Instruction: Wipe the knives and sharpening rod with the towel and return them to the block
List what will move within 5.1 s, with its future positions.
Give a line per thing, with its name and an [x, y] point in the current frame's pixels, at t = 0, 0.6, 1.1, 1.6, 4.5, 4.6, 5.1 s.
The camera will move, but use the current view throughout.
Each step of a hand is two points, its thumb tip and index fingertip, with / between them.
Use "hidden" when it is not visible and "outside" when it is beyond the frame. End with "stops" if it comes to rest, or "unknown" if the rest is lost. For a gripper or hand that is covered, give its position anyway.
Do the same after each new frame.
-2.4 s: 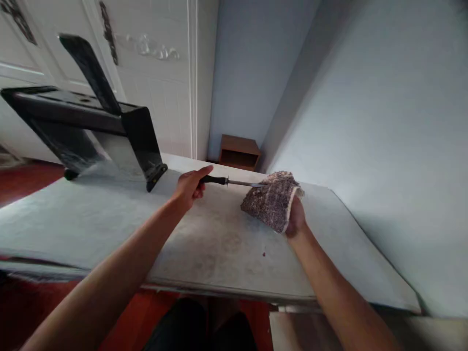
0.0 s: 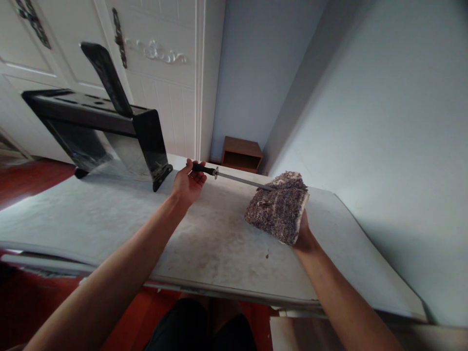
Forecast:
black-handled sharpening rod: [230, 177] [229, 177] [224, 180] [220, 179] outside outside outside
gray-brown fuzzy towel: [279, 208] [281, 207] [281, 209] [275, 211] [204, 211] stops
right hand: [287, 190]/[280, 194] [291, 191]/[285, 194] [294, 190]/[290, 193] [285, 189]/[283, 195] [191, 186]/[193, 189] [192, 188]/[197, 191] [200, 185]/[199, 194]

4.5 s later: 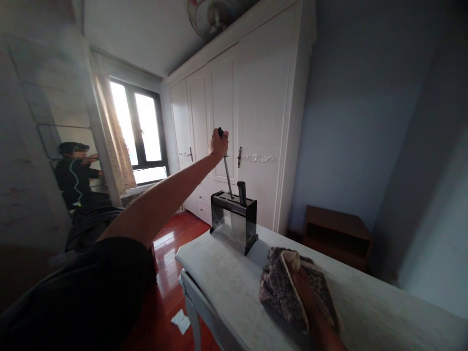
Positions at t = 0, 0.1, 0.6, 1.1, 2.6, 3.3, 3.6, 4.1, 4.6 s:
black-handled sharpening rod: [226, 165] [226, 164] [229, 164] [231, 172] [233, 190] stops
gray-brown fuzzy towel: [290, 291] [289, 290] [292, 287] [291, 287] [286, 284] [292, 295] [302, 311] outside hidden
left hand: [226, 133]/[225, 131] [227, 133]/[226, 131] [230, 133]/[230, 134] [234, 143]/[233, 145] [237, 182]/[235, 182] [232, 182]/[231, 176] [235, 182]/[237, 174] [281, 251]/[288, 259] [347, 344]/outside
right hand: [279, 260]/[280, 264] [280, 262]/[283, 267] [286, 262]/[284, 270] [285, 261]/[283, 266] [288, 262]/[283, 266] [287, 264]/[284, 265] [295, 267]/[292, 273] [350, 298]/[347, 303] unknown

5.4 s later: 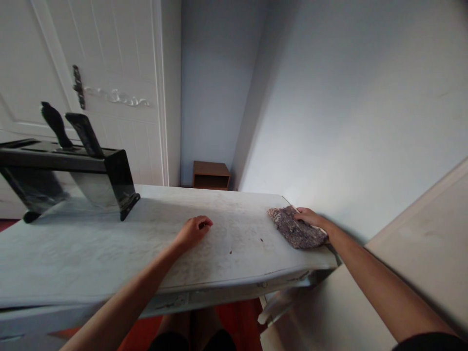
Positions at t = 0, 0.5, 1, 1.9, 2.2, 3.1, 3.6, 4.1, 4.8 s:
black-handled sharpening rod: [58, 130] [58, 130] [58, 130] [58, 130] [58, 130] [56, 133] [78, 133] [138, 132] [220, 142]
black knife block holding a cleaver: [69, 181] [69, 181] [69, 181] [69, 181] [69, 181] [54, 184] [75, 183] [134, 177] [218, 178]
left hand: [207, 226]/[211, 227] [206, 227]/[212, 227] [206, 228]/[210, 226] [20, 211]/[8, 201] [8, 190]/[24, 189] [1, 171]/[47, 176] [27, 170]/[68, 175] unknown
right hand: [292, 218]/[290, 216] [263, 213]/[259, 208] [220, 219]/[230, 229] [172, 221]/[177, 224] [132, 192]/[137, 196] [102, 187]/[116, 169] [120, 183]/[127, 168] [170, 177]/[169, 171] [234, 182]/[234, 178]

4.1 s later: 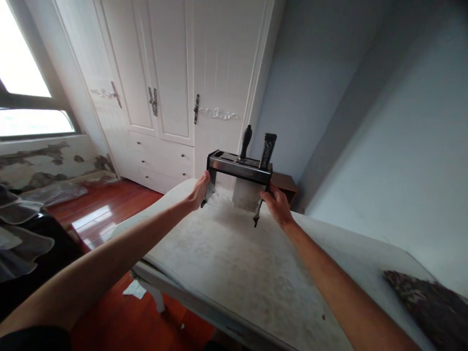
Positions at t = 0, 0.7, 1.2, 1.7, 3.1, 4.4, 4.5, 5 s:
black-handled sharpening rod: [246, 144] [329, 159] [382, 167] [425, 178] [447, 194] stops
black knife block holding a cleaver: [237, 187] [315, 204] [368, 213] [408, 221] [406, 228] stops
right hand: [261, 191]/[258, 182] [338, 213]/[335, 207] [399, 226]/[392, 217] [435, 231]/[435, 229] [443, 245]/[443, 245] [285, 229]/[282, 235] [285, 232]/[282, 237] [285, 235]/[281, 232]

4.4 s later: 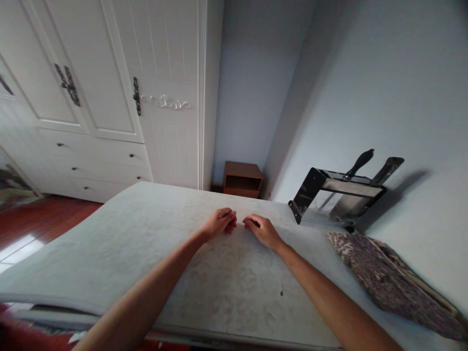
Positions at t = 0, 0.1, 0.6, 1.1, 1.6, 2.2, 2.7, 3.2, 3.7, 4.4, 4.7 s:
left hand: [239, 211]/[234, 222] [241, 213]/[236, 223] [240, 223]/[238, 227] [240, 230]/[239, 232] stops
right hand: [245, 220]/[243, 226] [245, 222]/[243, 228] [246, 226]/[242, 223] [244, 235]/[241, 227] stops

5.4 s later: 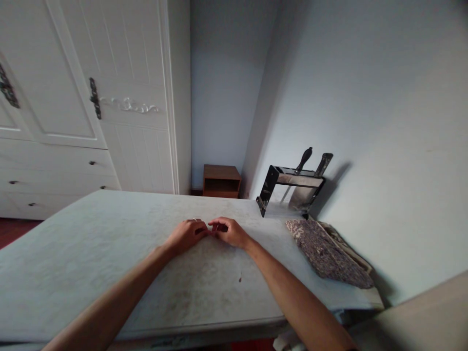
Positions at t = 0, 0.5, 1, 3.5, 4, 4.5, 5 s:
black-handled sharpening rod: [303, 162] [303, 162] [303, 162] [97, 144] [64, 143] stops
black knife block holding a cleaver: [290, 192] [290, 192] [290, 192] [93, 194] [73, 194] [77, 192] [77, 192]
left hand: [207, 231]/[206, 235] [207, 227]/[210, 229] [247, 212]/[248, 214] [65, 198]/[74, 173] [36, 200]/[51, 177] unknown
right hand: [212, 235]/[207, 226] [229, 229]/[223, 222] [315, 202]/[318, 194] [99, 197]/[127, 173] [77, 215]/[116, 180] [122, 217]/[130, 191] [200, 219]/[199, 208]

